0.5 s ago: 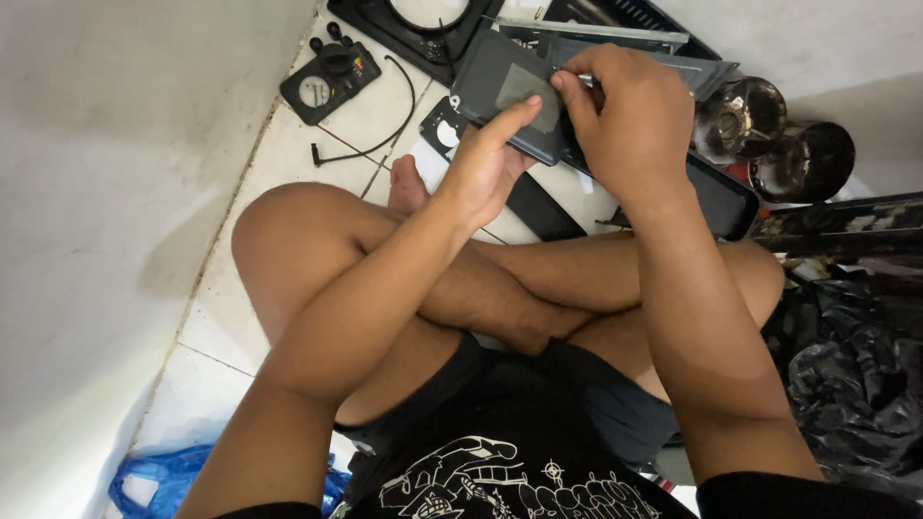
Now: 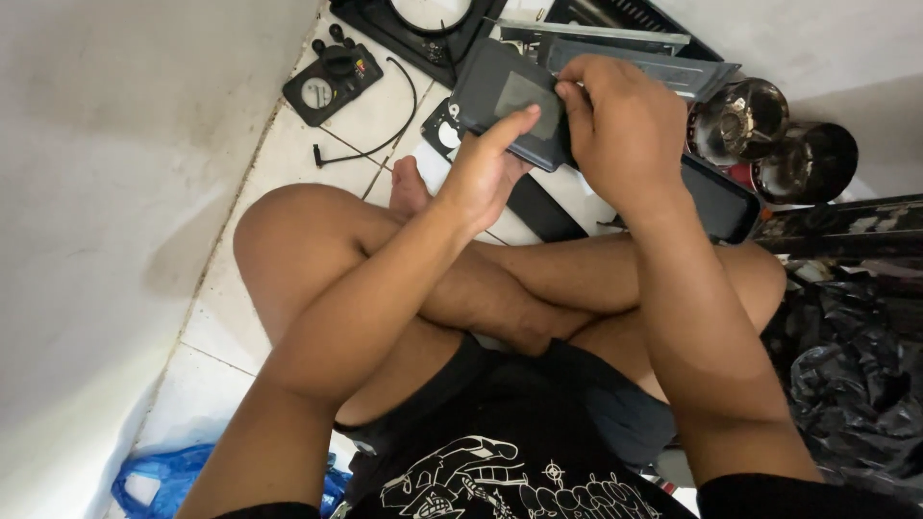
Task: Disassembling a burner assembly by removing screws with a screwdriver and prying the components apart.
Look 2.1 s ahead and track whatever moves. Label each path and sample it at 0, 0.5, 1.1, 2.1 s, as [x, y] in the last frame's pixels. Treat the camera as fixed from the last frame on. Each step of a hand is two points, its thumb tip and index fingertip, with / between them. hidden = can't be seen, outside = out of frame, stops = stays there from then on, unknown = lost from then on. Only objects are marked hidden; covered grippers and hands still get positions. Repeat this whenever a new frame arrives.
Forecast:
dark gray metal stove cover panel: [555, 133] [581, 181] [566, 162] [569, 187]
left hand: [528, 117]/[544, 102] [523, 185]/[536, 180] [512, 173]/[534, 171] [476, 170]/[476, 154]
right hand: [571, 88]/[573, 76] [526, 19]/[525, 12] [426, 25]/[433, 22] [742, 207]/[736, 161]

